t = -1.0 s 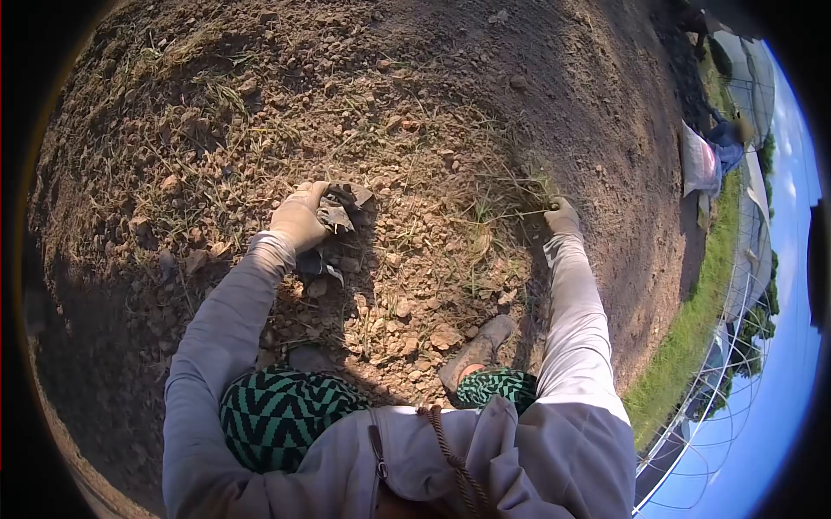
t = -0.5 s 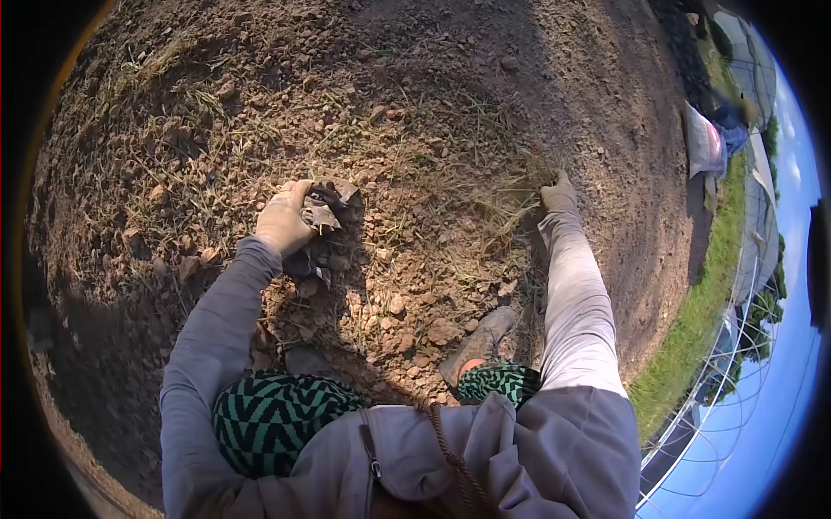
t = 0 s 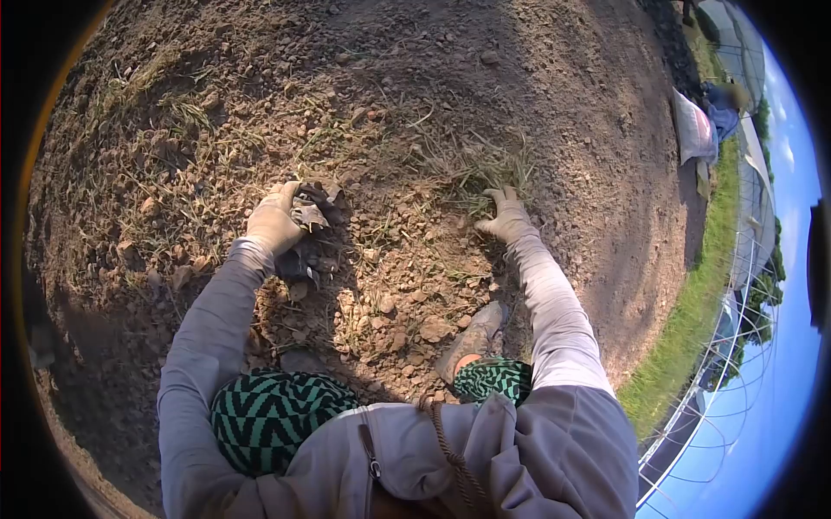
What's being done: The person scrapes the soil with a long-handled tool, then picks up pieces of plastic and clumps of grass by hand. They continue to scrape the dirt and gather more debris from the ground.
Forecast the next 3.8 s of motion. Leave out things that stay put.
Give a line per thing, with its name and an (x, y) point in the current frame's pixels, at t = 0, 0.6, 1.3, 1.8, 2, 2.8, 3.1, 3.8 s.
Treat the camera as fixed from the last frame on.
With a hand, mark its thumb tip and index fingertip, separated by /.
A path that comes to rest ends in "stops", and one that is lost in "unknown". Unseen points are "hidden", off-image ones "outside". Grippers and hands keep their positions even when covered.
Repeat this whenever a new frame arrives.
bunch of dirty black plastic scraps: (309, 218) (356, 229) (325, 199) (324, 189) (325, 188) (254, 243) (255, 318) (269, 298)
clump of green grass: (483, 169) (383, 162) (365, 124) stops
small wisp of dry grass: hidden hidden hidden (510, 211) (528, 222) (433, 226) hidden hidden
left hand: (302, 219)/(295, 183) (343, 234)/(360, 193) (311, 192)/(311, 158) (317, 183)/(310, 152) (316, 184)/(311, 152) (249, 255)/(231, 222) (252, 333)/(234, 306) (253, 313)/(248, 287)
right hand: (477, 227)/(487, 191) (355, 191)/(347, 170) (392, 84)/(394, 62) (516, 190)/(541, 174) (531, 237)/(542, 223) (471, 246)/(457, 227) (431, 230)/(419, 169) (407, 233)/(413, 178)

